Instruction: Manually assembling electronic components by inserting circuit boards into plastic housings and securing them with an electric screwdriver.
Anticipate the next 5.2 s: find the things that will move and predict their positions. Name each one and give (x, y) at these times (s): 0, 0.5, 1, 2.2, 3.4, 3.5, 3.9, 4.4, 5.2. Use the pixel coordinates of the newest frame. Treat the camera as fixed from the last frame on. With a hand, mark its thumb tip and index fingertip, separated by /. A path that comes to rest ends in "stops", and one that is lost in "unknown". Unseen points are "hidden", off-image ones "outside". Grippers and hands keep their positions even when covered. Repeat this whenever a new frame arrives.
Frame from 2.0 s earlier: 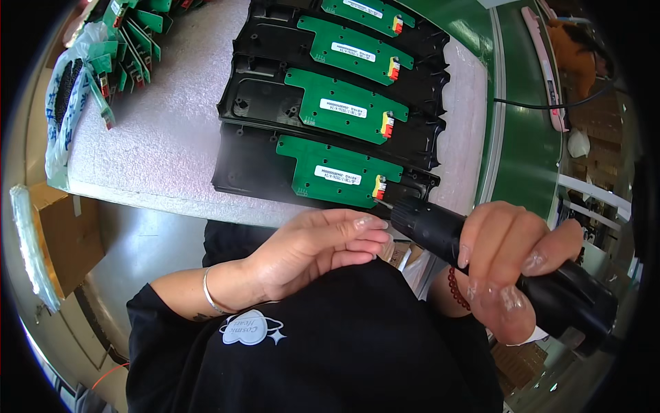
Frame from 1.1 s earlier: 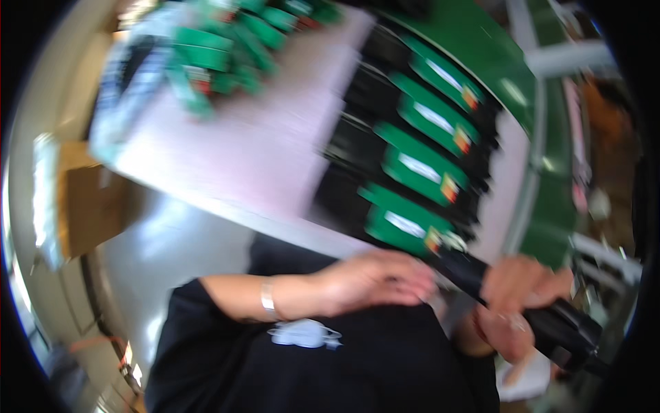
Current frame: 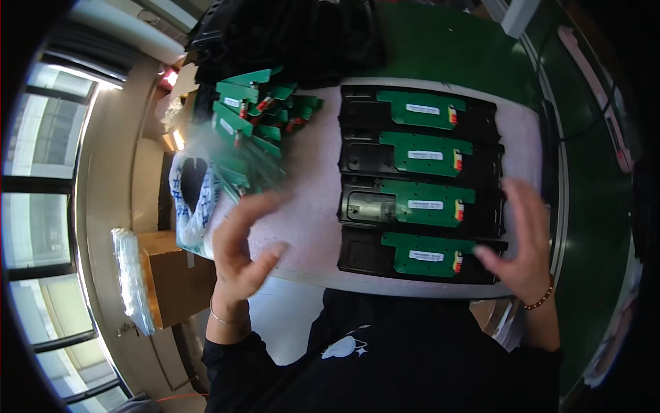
black housing with circuit board: (421, 256) (430, 217) (441, 233) (435, 221) outside outside hidden hidden hidden
black housing with circuit board: (421, 204) (430, 190) hidden hidden hidden hidden hidden hidden hidden
black plastic housing: hidden hidden hidden hidden hidden hidden (492, 115) (456, 161) (449, 196)
black plastic housing: hidden hidden hidden hidden hidden hidden (169, 39) (198, 84) (170, 106)
left hand: (284, 249)/(278, 199) (398, 239)/(411, 188) (423, 267)/(448, 220) (385, 225)/(437, 182) outside outside outside (235, 42)/(228, 37) (228, 41)/(220, 35)
right hand: (486, 246)/(508, 189) (477, 228)/(482, 195) (451, 184)/(441, 156) (443, 240)/(442, 184) unknown

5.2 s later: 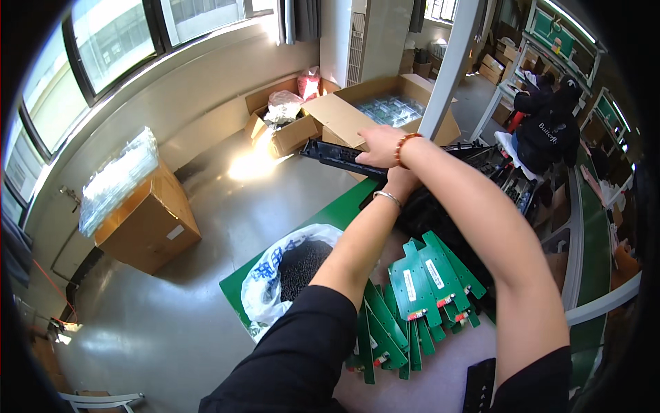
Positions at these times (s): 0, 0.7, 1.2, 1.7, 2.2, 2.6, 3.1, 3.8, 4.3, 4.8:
black plastic housing: (480, 386) (480, 386) (480, 386) (480, 386) (480, 386) (461, 409) outside stops
black plastic housing: (351, 160) (358, 77) (543, 338) (504, 398) outside (503, 405) outside stops
black plastic housing: hidden hidden hidden (436, 269) (485, 384) (537, 361) (481, 393) (474, 394) stops
black plastic housing: hidden hidden hidden hidden hidden hidden (550, 240) (504, 199) (572, 273) (509, 373)
black plastic housing: hidden hidden hidden hidden hidden hidden (539, 214) (479, 160) (504, 173) (540, 315)
left hand: (430, 160)/(430, 147) (443, 162)/(442, 157) (398, 157)/(398, 149) (398, 320)/(406, 302) outside outside/(507, 409) outside/(508, 393) (477, 182)/(467, 149) (491, 200)/(488, 158) (500, 345)/(528, 297)
right hand: (359, 160)/(366, 139) (358, 113)/(367, 67) (560, 318)/(550, 310) (515, 394)/(506, 389) outside/(506, 401) (549, 363)/(552, 349) (505, 376)/(506, 361) (510, 203)/(513, 190) (564, 289)/(570, 267) (519, 378)/(524, 366)

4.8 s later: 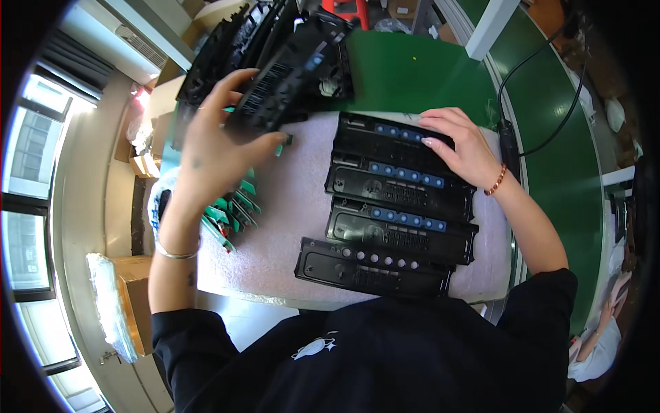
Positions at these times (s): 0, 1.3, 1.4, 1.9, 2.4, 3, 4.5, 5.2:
black plastic housing: (373, 269) (373, 269) (373, 269) (373, 269) (373, 269) (373, 269) (397, 278) (385, 276)
black plastic housing: (291, 74) (412, 69) (414, 70) (420, 70) stops
blue button strip: (315, 60) (406, 53) (408, 54) (418, 72) (376, 255) (375, 267) (396, 266) (396, 266)
left hand: (276, 138)/(256, 81) (402, 177)/(402, 126) (402, 179)/(405, 127) (383, 194)/(378, 128) (338, 258)/(339, 241) (343, 272)/(346, 264) (360, 264)/(315, 207) (339, 160)/(322, 134)
right hand: (434, 140)/(427, 124) (429, 70)/(432, 70) (430, 70)/(433, 69) (432, 71)/(427, 68) (409, 262)/(405, 253) (404, 274)/(407, 264) (476, 251)/(486, 221) (465, 135)/(462, 114)

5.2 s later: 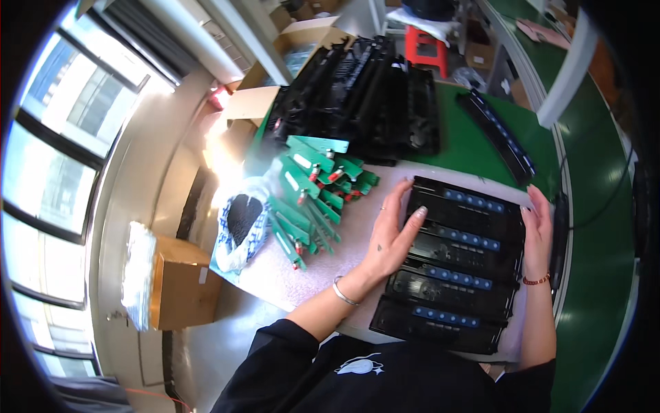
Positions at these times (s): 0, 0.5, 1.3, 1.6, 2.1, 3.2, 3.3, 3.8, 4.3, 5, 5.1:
green circuit board: hidden hidden hidden hidden hidden (353, 276) (382, 278) (469, 205) (466, 207) stops
green circuit board: hidden hidden hidden hidden hidden hidden (352, 244) (381, 238) (376, 232) stops
left hand: (415, 209)/(403, 181) (320, 259)/(301, 239) (301, 228)/(263, 210) (299, 231)/(256, 214) (238, 243)/(254, 215) (349, 301)/(358, 248) (380, 301)/(388, 247) (350, 228)/(402, 211) (330, 230)/(395, 213) stops
right hand: (525, 202)/(525, 181) (303, 165)/(312, 131) (280, 167)/(287, 158) (269, 199)/(270, 187) (248, 196)/(248, 189) (380, 306)/(391, 283) (411, 317)/(421, 287) (485, 230)/(486, 205) (490, 225)/(492, 202) (493, 226)/(492, 208) (493, 226)/(492, 208)

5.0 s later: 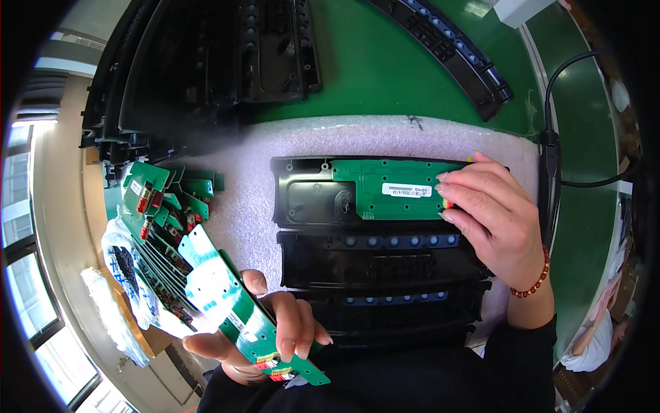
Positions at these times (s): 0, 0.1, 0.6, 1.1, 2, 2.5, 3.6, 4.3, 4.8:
green circuit board: (237, 313) (235, 314) (283, 317) (330, 350) (423, 267) (404, 255) (400, 252) (399, 258) (399, 258)
green circuit board: hidden hidden hidden hidden (296, 365) (263, 356) (252, 351) (378, 362) (400, 333)
green circuit board: hidden hidden hidden hidden (246, 358) (215, 350) (208, 336) (287, 355) (263, 383)
left hand: (174, 336)/(256, 276) (175, 335)/(255, 276) (293, 361)/(296, 259) (363, 406)/(357, 312) (293, 393)/(290, 339) (253, 386)/(259, 345) (256, 372)/(256, 341) (345, 368)/(325, 342) (308, 386)/(298, 365)
right hand: (453, 213)/(451, 190) (454, 213)/(450, 189) (354, 371)/(364, 338) (366, 383)/(369, 359) (449, 302)/(458, 274) (435, 291)/(437, 263) (454, 272)/(454, 259) (387, 384)/(377, 346) (421, 351)/(432, 342)

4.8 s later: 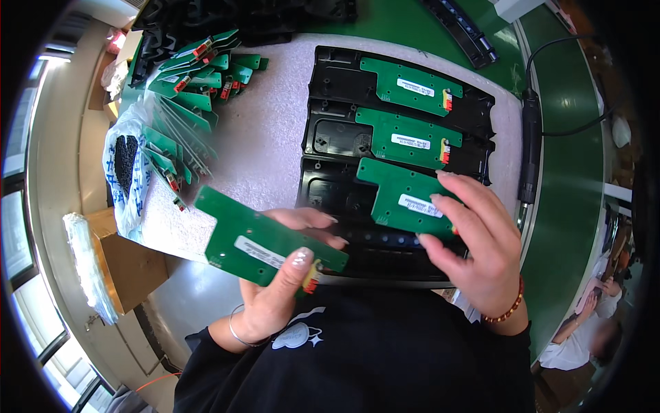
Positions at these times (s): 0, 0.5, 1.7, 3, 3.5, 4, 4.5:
green circuit board: (416, 202) (402, 198) stops
green circuit board: (263, 248) (250, 236) hidden (403, 313) (394, 253) (389, 255) (388, 254)
left hand: (318, 253)/(309, 224) (297, 243)/(287, 216) unknown
right hand: (435, 236)/(450, 203) (432, 225)/(434, 199) (443, 221)/(445, 201) (425, 329)/(431, 298) (414, 281)/(420, 265) (419, 277)/(422, 259) (428, 272)/(432, 261)

